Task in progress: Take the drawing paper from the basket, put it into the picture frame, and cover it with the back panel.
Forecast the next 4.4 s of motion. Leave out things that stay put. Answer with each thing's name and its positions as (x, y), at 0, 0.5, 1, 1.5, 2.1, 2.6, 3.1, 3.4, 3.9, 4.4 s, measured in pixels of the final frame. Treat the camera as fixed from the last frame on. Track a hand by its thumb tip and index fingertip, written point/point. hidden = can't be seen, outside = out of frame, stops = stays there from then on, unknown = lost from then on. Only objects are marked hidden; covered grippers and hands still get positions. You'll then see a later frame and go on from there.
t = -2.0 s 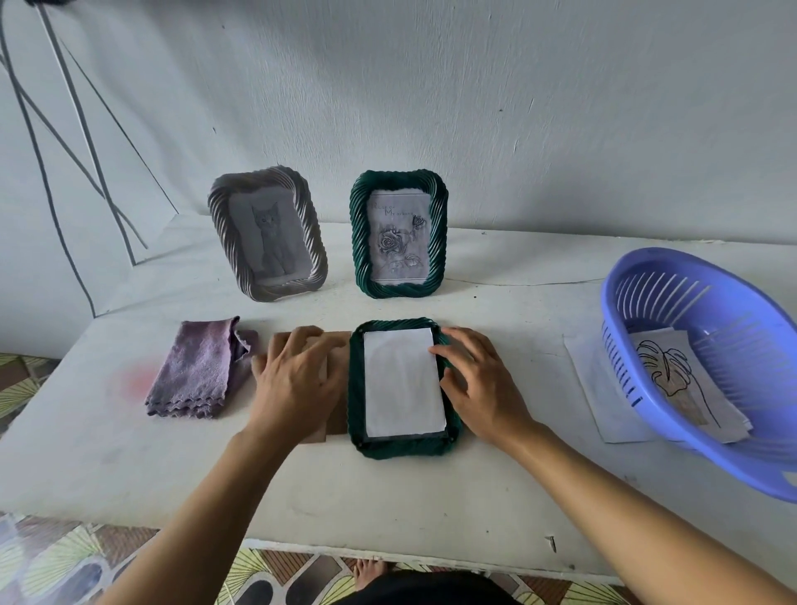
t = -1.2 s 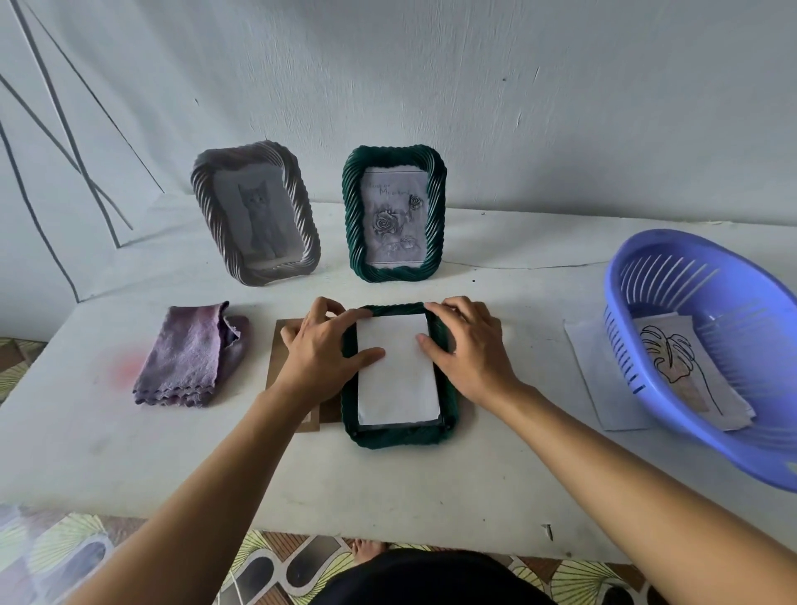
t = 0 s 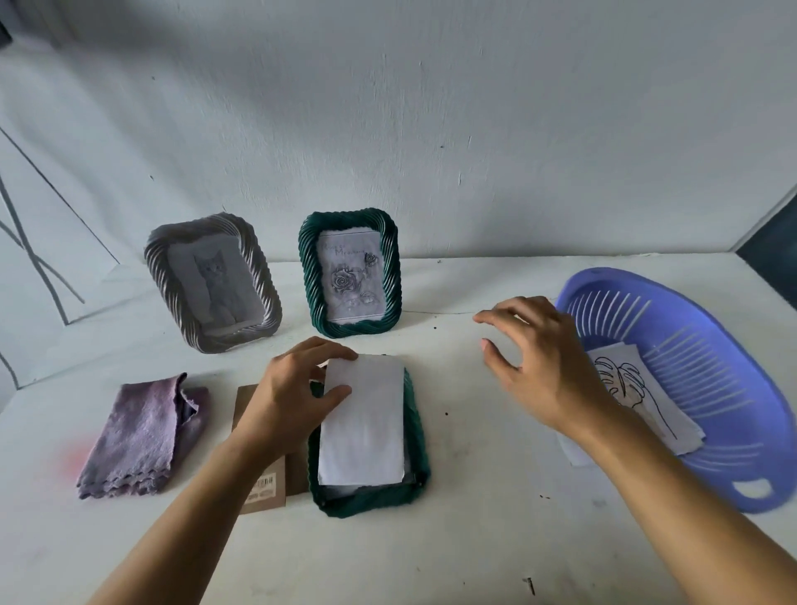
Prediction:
white paper sheet: (362, 419) (479, 365) (560, 387) (570, 404) (585, 416) (576, 430) stops
purple plastic basket: (679, 384) (679, 379) (714, 372) (718, 372) (703, 375) (679, 387) (667, 387) stops
left hand: (348, 388)/(356, 358) (453, 341)/(458, 311) (531, 358)/(527, 333) (540, 376)/(532, 350) (560, 388)/(547, 361) (524, 363)/(540, 334) (563, 340)/(562, 323) (584, 360)/(582, 332) (587, 356)/(582, 333) (596, 354)/(572, 328)
right hand: (486, 342)/(479, 321) (570, 373)/(562, 339) (629, 342)/(609, 322) (633, 340)/(615, 319) (617, 346)/(599, 324) (591, 377)/(568, 353) (609, 358)/(601, 340) (652, 367)/(646, 350) (624, 388)/(627, 345) (629, 386)/(643, 351)

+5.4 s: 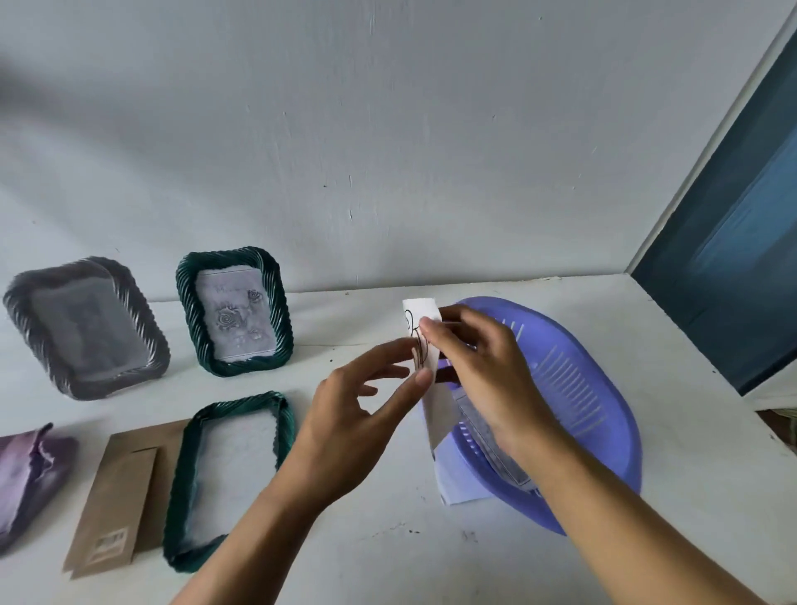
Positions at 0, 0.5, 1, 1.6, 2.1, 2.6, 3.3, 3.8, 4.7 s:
leaf drawing paper: (430, 368) (215, 433) (165, 477) (172, 483) (170, 483) (157, 486) (158, 494) stops
brown cardboard back panel: (127, 496) (127, 496) (127, 496) (127, 496) (127, 496) (127, 496) (136, 491) (116, 485) (222, 486)
left hand: (426, 374)/(426, 346) (221, 438)/(227, 395) (198, 470)/(193, 440) (197, 485)/(210, 451) (196, 487)/(204, 453) (186, 482)/(199, 450) (127, 492)/(141, 467) (84, 481)/(117, 441) (216, 473)/(210, 489)
right hand: (431, 321)/(424, 328) (271, 421)/(267, 398) (245, 459)/(244, 425) (254, 464)/(261, 437) (257, 463)/(265, 433) (258, 463)/(264, 433) (261, 457)/(266, 431) (260, 463)/(266, 435) (267, 453)/(266, 432)

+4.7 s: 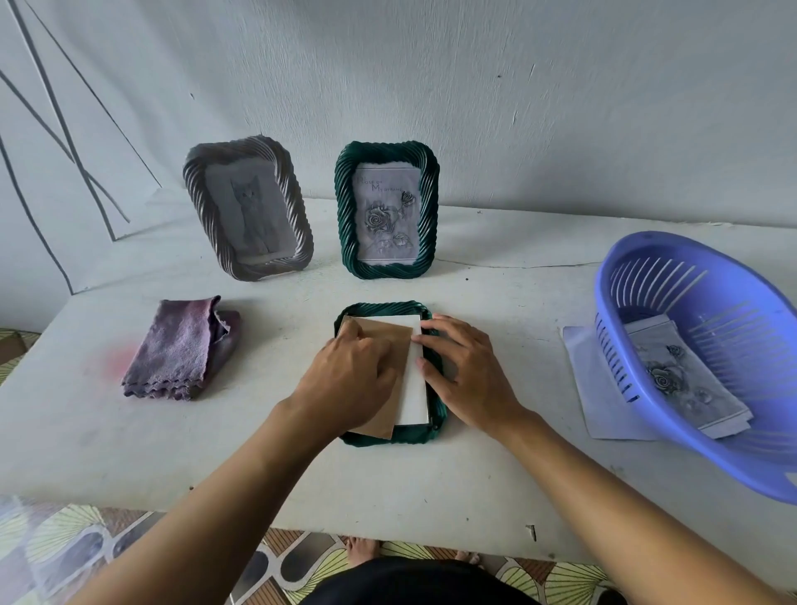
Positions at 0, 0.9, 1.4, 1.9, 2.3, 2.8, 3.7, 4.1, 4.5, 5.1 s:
left hand: (382, 364)/(378, 377) (374, 409)/(380, 348) (366, 438)/(368, 357) (376, 432)/(370, 354) (377, 427)/(371, 353) (384, 433)/(373, 359) (385, 347)/(373, 319) (401, 344)/(382, 315) stops

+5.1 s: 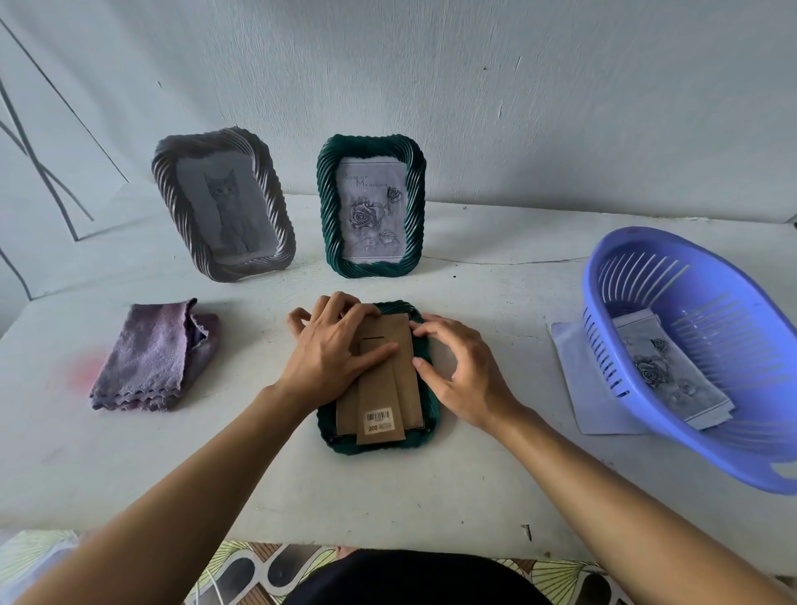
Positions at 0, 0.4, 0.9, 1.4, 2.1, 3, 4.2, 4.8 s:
left hand: (395, 341)/(376, 315) (385, 349)/(381, 325) (377, 386)/(374, 324) (342, 356)/(333, 328) (344, 337)/(337, 306) (356, 338)/(338, 307) (359, 339)/(341, 315) (345, 339)/(339, 318)
right hand: (417, 358)/(415, 335) (416, 360)/(410, 339) (408, 370)/(409, 349) (406, 370)/(415, 356) (395, 343)/(410, 313) (397, 345)/(411, 313) (396, 343)/(404, 316) (401, 340)/(407, 307)

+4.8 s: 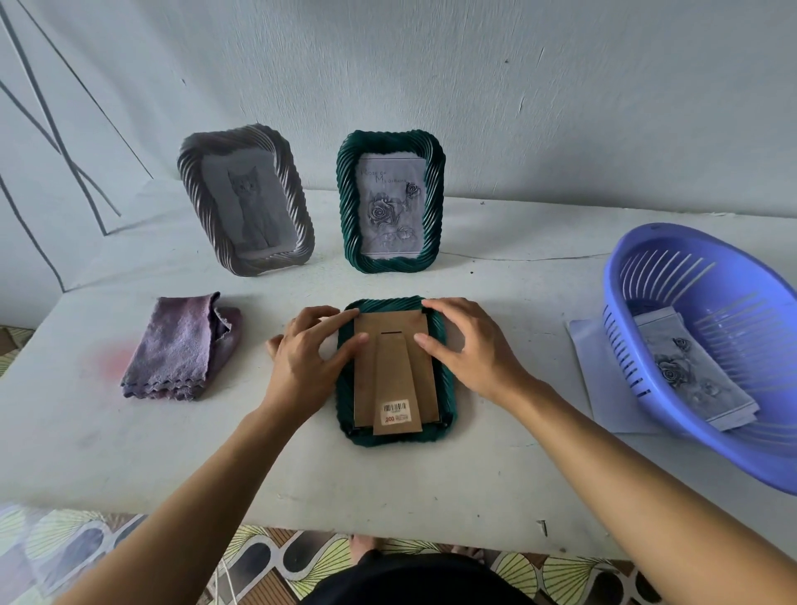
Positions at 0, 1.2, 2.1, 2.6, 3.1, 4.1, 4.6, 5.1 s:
green woven picture frame: (395, 371) (390, 340) stops
brown cardboard back panel: (395, 371) (392, 340) stops
left hand: (363, 334)/(357, 312) (353, 391)/(345, 382) (351, 387)/(355, 386) (358, 391)/(349, 379) (357, 390)/(353, 392) (379, 376)/(377, 345) (389, 386)/(383, 349) (391, 385)/(384, 348)
right hand: (418, 335)/(424, 302) (443, 358)/(427, 347) (444, 370)/(427, 347) (445, 370)/(425, 347) (448, 368)/(421, 348) (442, 365)/(418, 341) (444, 379)/(443, 380) (431, 387)/(435, 389)

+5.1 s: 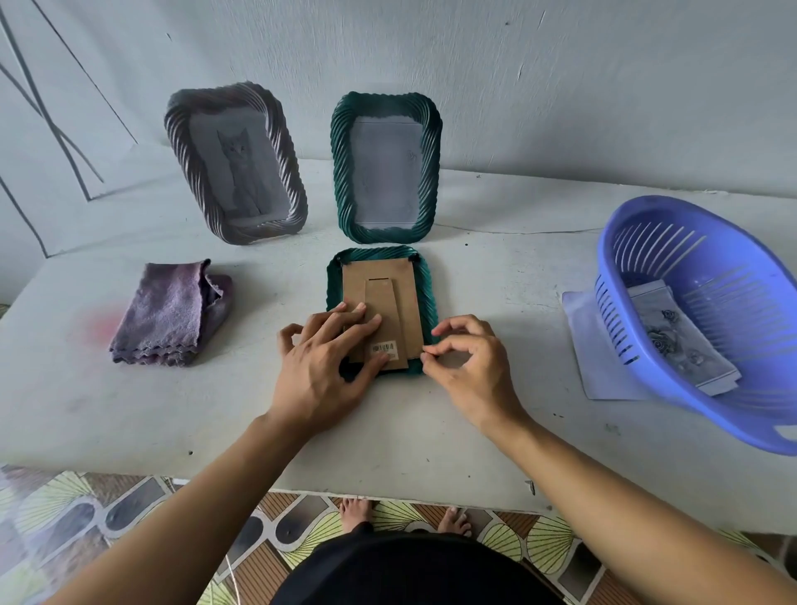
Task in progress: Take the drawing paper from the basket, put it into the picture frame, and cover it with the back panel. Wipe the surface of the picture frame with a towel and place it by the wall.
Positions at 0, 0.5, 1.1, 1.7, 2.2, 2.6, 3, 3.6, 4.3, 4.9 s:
green woven picture frame: (380, 312) (380, 312) (383, 311) (409, 300) (367, 325) (375, 335) stops
brown cardboard back panel: (381, 312) (381, 312) (383, 311) (400, 300) hidden hidden hidden hidden hidden hidden
purple folded towel: (168, 313) (168, 313) (168, 313) (168, 313) (168, 313) (168, 313) (168, 313) (186, 316) (236, 329) (260, 339)
left hand: (385, 352)/(377, 317) (385, 352)/(379, 319) (399, 317)/(391, 295) (441, 301)/(411, 242) (318, 302)/(335, 270) (329, 330)/(330, 310) (230, 286)/(232, 280) (187, 322)/(166, 292) (226, 322)/(209, 285) (253, 291)/(246, 292)
right hand: (424, 355)/(428, 357) (422, 354)/(426, 359) (422, 298)/(431, 285) (430, 265)/(418, 241) (409, 297)/(413, 274) (412, 305)/(414, 269) (416, 305)/(416, 271) (413, 307)/(416, 276) (383, 286)/(384, 278) (304, 307)/(293, 284)

